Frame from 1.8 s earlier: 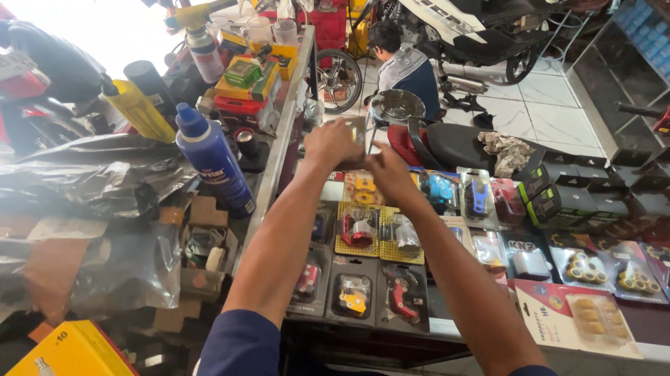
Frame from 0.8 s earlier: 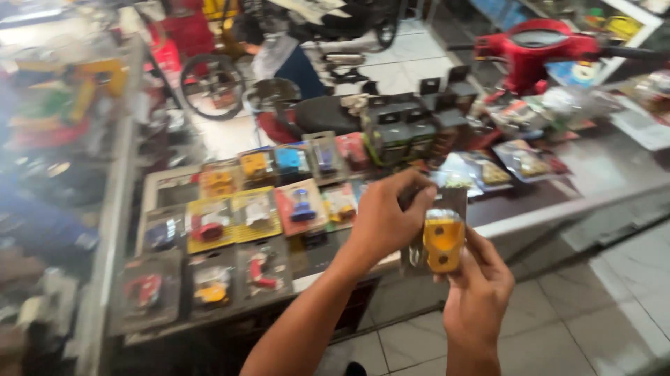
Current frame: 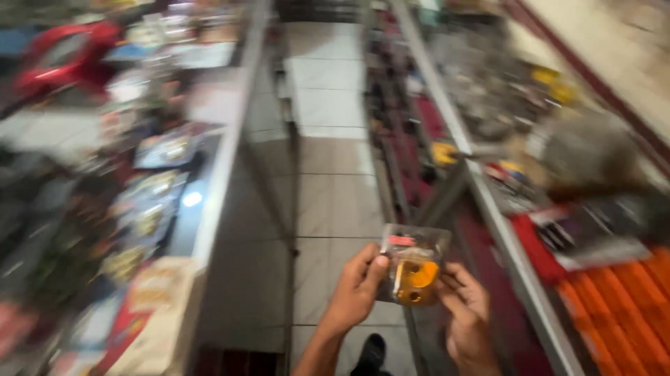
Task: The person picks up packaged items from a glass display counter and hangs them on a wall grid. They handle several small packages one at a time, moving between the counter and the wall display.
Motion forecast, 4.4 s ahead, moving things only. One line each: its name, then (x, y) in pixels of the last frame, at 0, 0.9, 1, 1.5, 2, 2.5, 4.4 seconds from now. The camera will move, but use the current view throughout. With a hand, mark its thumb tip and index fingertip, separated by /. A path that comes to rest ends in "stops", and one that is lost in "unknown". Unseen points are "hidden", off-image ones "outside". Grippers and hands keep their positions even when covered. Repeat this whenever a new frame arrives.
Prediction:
gold part in clear grey blister pack: (414, 269) outside outside outside outside outside hidden
left hand: (385, 258)/(387, 269) outside outside outside outside outside outside
right hand: (440, 282)/(435, 265) outside outside outside outside outside unknown

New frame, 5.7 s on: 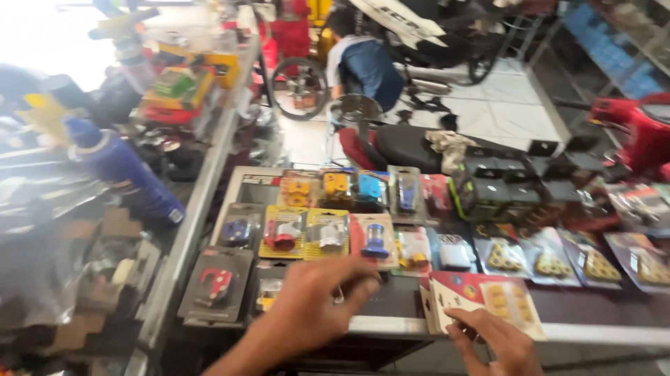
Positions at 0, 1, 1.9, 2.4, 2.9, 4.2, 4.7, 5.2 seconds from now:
gold part on cream card with black header: (298, 192) (305, 187) (310, 131) (464, 180) outside hidden hidden hidden
left hand: (372, 288)/(370, 278) (307, 196)/(297, 188) (320, 139)/(284, 112) (471, 190)/(446, 145) outside unknown
right hand: (453, 330)/(452, 311) (334, 201)/(327, 183) (335, 182)/(333, 168) (478, 219)/(469, 214) outside unknown

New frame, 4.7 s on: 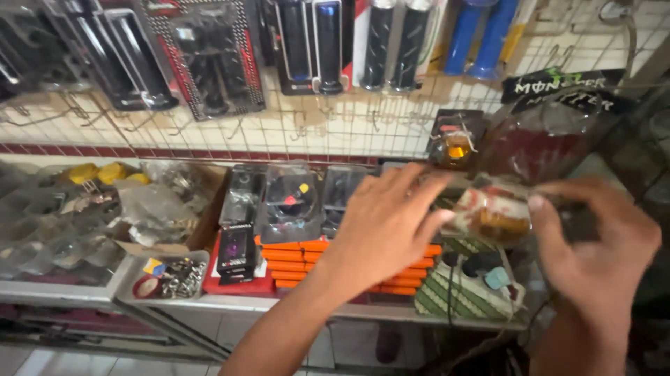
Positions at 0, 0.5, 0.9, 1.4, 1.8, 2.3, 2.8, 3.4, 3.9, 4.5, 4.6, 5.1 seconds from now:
gold part on cream card with black header: (494, 212) (445, 148) (438, 141) (428, 133) (430, 120) (426, 122) hidden hidden hidden hidden hidden hidden
left hand: (451, 221)/(451, 185) (442, 229)/(428, 211) (434, 174)/(433, 155) (414, 126)/(416, 119) (407, 117)/(409, 110) (409, 109)/(412, 107) (434, 138)/(428, 116) outside outside unknown
right hand: (535, 197)/(541, 192) (460, 140)/(459, 135) (444, 136)/(443, 129) (449, 131)/(442, 115) (439, 134)/(437, 126) (439, 133)/(439, 126) (445, 162)/(446, 147) outside outside unknown

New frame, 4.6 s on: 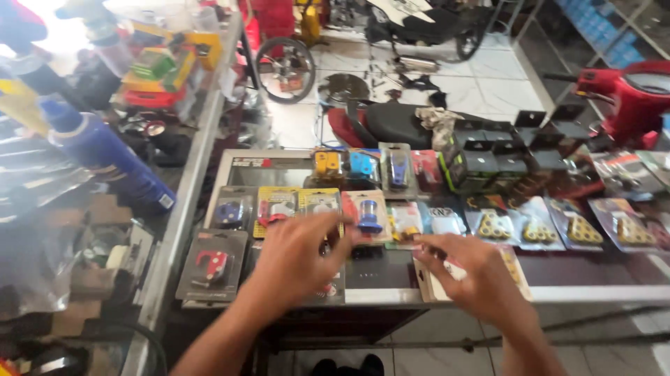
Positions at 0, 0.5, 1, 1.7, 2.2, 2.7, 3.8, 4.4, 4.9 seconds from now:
gold part in pack with blue header: (328, 163) (339, 166) (333, 164) (401, 239) outside outside hidden hidden hidden
left hand: (353, 237)/(349, 228) (345, 160)/(330, 147) (339, 157)/(312, 132) (414, 271)/(371, 191) outside outside unknown
right hand: (420, 258)/(419, 238) (369, 168)/(359, 159) (363, 174)/(358, 168) (428, 240)/(419, 230) outside outside unknown

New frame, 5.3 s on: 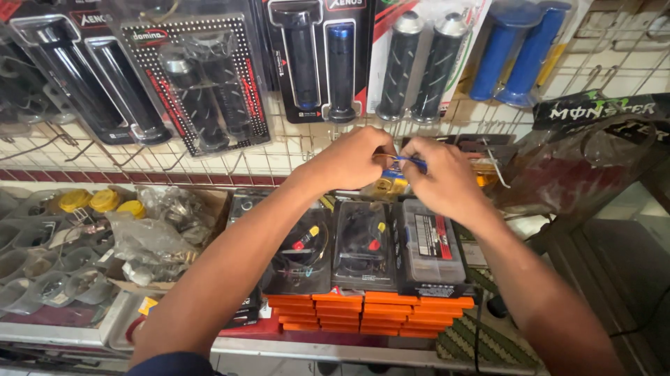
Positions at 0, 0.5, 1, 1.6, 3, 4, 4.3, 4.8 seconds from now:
gold part in pack with blue header: (394, 174) (391, 170) (399, 152) (400, 151) hidden hidden hidden hidden
left hand: (386, 163)/(389, 160) (375, 167)/(379, 150) (376, 146)/(380, 141) (374, 169)/(372, 146) outside unknown
right hand: (404, 163)/(404, 157) (406, 159)/(401, 147) (430, 199)/(421, 179) (453, 253)/(445, 227) outside unknown

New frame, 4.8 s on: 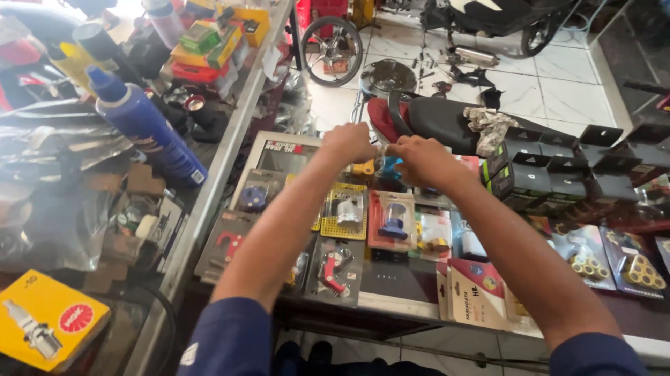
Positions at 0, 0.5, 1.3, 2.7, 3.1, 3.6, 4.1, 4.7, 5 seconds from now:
gold part in pack with teal header: (362, 166) (361, 170) (422, 176) outside hidden hidden hidden hidden hidden
left hand: (372, 152)/(360, 143) (369, 172)/(355, 161) (436, 205)/(414, 149) unknown
right hand: (399, 171)/(388, 154) (399, 179)/(390, 164) (454, 199)/(447, 186) outside unknown

